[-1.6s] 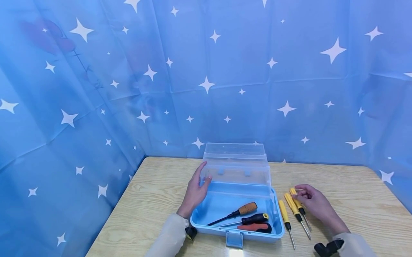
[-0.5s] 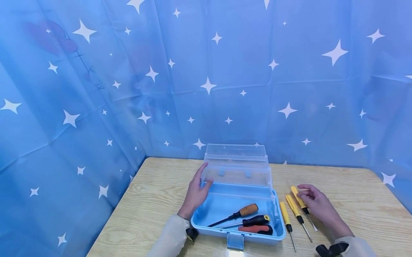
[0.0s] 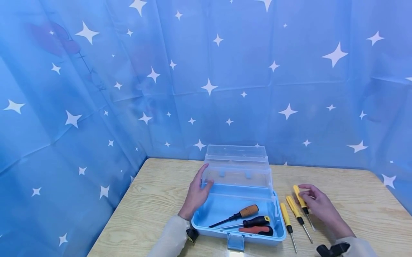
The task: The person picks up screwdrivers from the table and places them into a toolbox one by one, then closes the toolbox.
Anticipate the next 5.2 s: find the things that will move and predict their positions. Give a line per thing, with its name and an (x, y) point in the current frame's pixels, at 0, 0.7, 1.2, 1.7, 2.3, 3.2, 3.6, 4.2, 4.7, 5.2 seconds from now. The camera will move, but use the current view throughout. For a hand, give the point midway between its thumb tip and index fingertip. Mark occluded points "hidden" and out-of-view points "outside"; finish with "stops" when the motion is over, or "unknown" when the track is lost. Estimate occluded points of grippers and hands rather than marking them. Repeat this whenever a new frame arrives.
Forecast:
small yellow-handled screwdriver: (303, 203) (305, 201) (303, 197) (301, 191) (299, 185) (291, 177) (286, 173) (279, 165) (267, 160) (256, 158)
right hand: (306, 189) (307, 187) (303, 185) (302, 180) (300, 175) (291, 168) (286, 166) (278, 160) (267, 156) (257, 156)

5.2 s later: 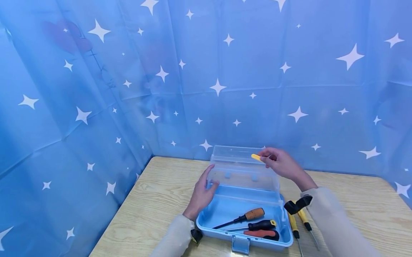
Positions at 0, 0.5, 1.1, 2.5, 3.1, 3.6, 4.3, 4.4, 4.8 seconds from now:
small yellow-handled screwdriver: (264, 161) (257, 160) (250, 162) (246, 168) (248, 168) (247, 169) (248, 170) (248, 170) (249, 166)
right hand: (264, 158) (256, 158) (249, 160) (244, 166) (244, 167) (244, 167) (245, 166) (246, 165) (249, 163)

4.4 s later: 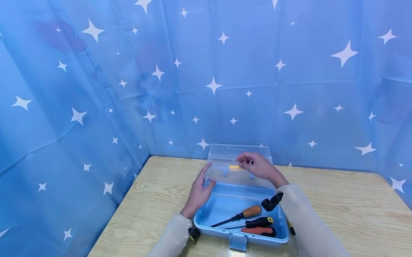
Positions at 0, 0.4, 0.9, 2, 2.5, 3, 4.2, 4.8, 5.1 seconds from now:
right hand: (242, 164) (245, 161) (250, 156) (278, 162) (291, 170) (299, 178) (304, 198) (300, 202) (300, 202)

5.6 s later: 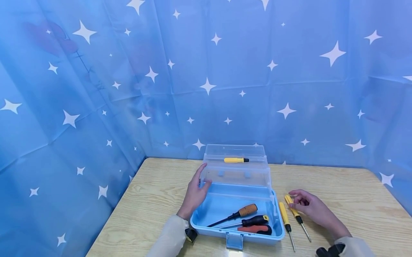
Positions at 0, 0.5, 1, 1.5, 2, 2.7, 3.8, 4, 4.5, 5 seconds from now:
small yellow-handled screwdriver: (295, 213) (296, 213) (295, 212) (297, 211) (298, 210) (301, 206) (299, 194) (298, 192) (293, 186) (290, 181)
right hand: (294, 200) (294, 200) (293, 200) (295, 200) (295, 197) (298, 193) (296, 178) (294, 175) (290, 169) (286, 166)

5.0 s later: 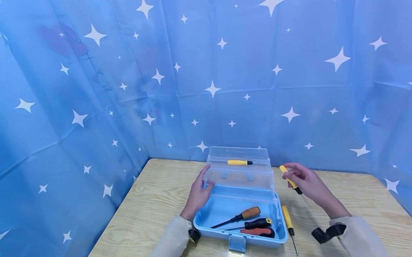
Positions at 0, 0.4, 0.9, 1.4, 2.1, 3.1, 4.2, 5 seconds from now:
small yellow-handled screwdriver: (294, 184) (290, 181) (288, 176) (282, 169) (273, 164) (253, 158) (243, 159) (241, 161)
right hand: (290, 169) (287, 166) (283, 161) (277, 155) (267, 151) (249, 152) (238, 158) (237, 164)

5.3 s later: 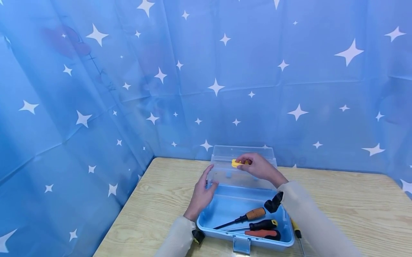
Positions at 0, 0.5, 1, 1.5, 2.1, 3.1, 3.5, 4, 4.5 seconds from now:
right hand: (241, 166) (241, 166) (242, 166) (244, 163) (248, 158) (263, 158) (273, 163) (290, 171) (300, 183)

